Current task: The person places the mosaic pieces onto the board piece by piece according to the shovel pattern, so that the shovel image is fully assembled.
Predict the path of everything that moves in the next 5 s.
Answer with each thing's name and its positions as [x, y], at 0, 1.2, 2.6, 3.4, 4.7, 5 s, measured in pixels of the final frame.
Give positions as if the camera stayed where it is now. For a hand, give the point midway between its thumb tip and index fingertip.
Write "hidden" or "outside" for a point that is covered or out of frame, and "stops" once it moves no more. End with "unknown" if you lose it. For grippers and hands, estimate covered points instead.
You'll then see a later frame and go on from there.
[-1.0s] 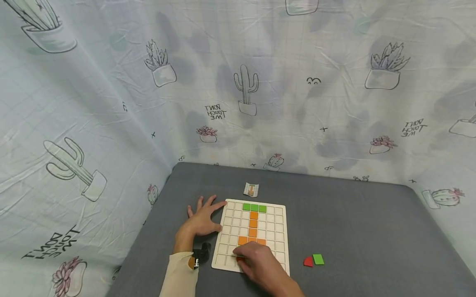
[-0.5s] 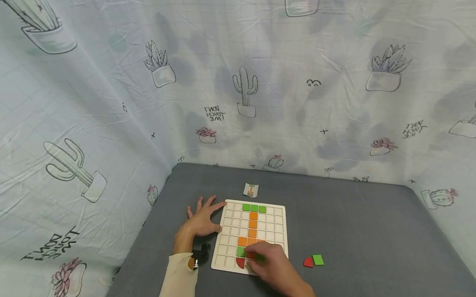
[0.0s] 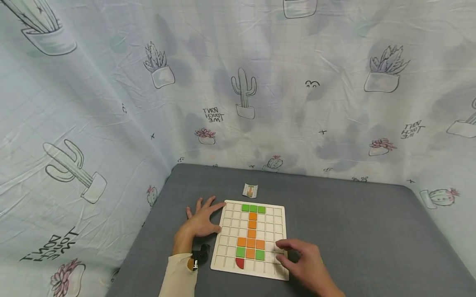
green square mosaic piece: hidden [317, 259] [316, 256] [286, 250] [252, 263] [250, 264]
right hand: [274, 254] [314, 258] [315, 259] [286, 252] [251, 266] [248, 268]

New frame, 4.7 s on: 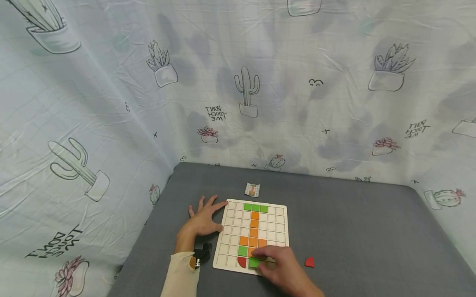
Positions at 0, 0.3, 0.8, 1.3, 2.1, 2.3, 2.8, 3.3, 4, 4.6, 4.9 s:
right hand: [253, 265] [250, 267] [248, 268] [254, 265] [297, 254] [303, 255] [315, 259] [311, 265] [300, 265] stops

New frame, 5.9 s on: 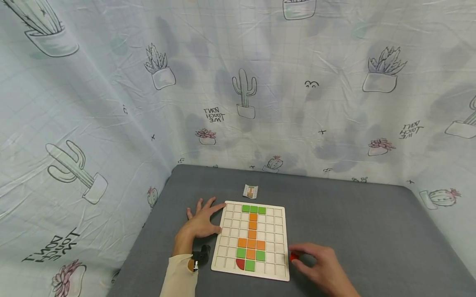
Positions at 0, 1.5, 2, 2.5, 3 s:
red quarter-circle mosaic piece: [294, 257] [260, 267] stops
right hand: [289, 259] [253, 271] [252, 270] [253, 267] [285, 244]

